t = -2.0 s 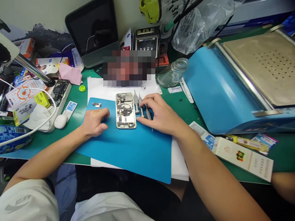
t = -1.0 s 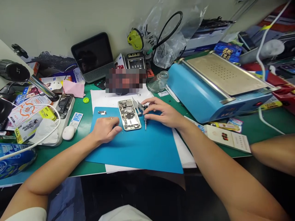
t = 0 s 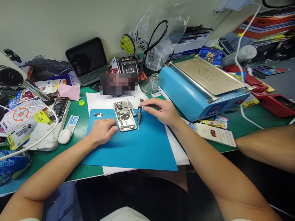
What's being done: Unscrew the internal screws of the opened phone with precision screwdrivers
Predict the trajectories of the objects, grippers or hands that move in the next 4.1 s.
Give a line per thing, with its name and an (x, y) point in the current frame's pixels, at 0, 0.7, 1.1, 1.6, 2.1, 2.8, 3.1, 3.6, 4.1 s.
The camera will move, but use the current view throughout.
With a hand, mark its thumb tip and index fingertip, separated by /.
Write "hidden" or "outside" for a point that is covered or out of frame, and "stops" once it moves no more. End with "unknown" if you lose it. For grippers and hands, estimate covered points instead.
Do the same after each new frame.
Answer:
gray precision screwdriver: (142, 103) (139, 106) (139, 106) (139, 106) (139, 106) (144, 115) (141, 115) (140, 112) (139, 107)
gray precision screwdriver: (139, 117) (138, 117) (140, 119) (141, 109) (145, 107) (134, 109) stops
right hand: (143, 108)/(141, 106) (141, 116)/(139, 116) (142, 122)/(137, 122) (144, 112)/(142, 108) (143, 103)/(146, 96) (142, 110)/(141, 108) (140, 112)/(137, 110) (139, 123)/(135, 113) (141, 115)/(138, 116)

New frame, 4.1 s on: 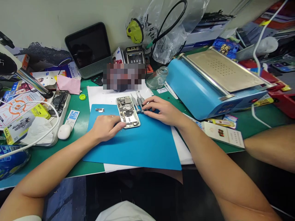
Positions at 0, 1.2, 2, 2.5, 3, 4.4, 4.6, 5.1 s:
gray precision screwdriver: (143, 103) (145, 104) (131, 117) (128, 113) (127, 112) (132, 117) (132, 117) (135, 112)
left hand: (125, 121)/(118, 127) (125, 121)/(118, 127) (125, 124)/(122, 124) (123, 122)/(117, 126) (120, 122)/(117, 125) (117, 112)/(121, 117) (117, 112)/(121, 116) (121, 116)/(122, 119)
right hand: (145, 112)/(142, 112) (148, 105)/(146, 104) (142, 112)/(137, 113) unknown

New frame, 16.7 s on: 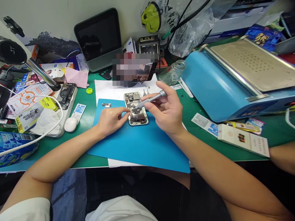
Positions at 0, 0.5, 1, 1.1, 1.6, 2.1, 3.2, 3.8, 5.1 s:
gray precision screwdriver: (149, 99) (149, 100) (147, 101) (147, 101) (148, 101) (149, 100) (146, 110) (144, 109) (143, 112)
left hand: (128, 113)/(129, 112) (129, 114)/(129, 113) (129, 114)/(130, 113) (129, 114)/(130, 113) (129, 114)/(130, 113) (129, 114)/(130, 111) (131, 118)/(126, 116) stops
right hand: (145, 105)/(155, 83) (144, 105)/(155, 90) (144, 106)/(155, 86) (144, 107)/(155, 85) (145, 106)/(156, 84) (146, 105)/(157, 83) (140, 117)/(144, 102) stops

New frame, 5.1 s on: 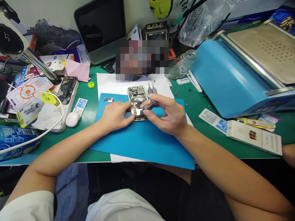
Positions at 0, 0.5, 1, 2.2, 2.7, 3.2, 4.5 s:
gray precision screwdriver: (148, 106) (146, 108) (145, 109) (143, 111) stops
right hand: (143, 113)/(148, 96) (141, 113)/(143, 98) (140, 114)/(140, 101) (144, 112)/(141, 103) (147, 113)/(142, 104) (143, 114)/(141, 103) (141, 115)/(140, 107)

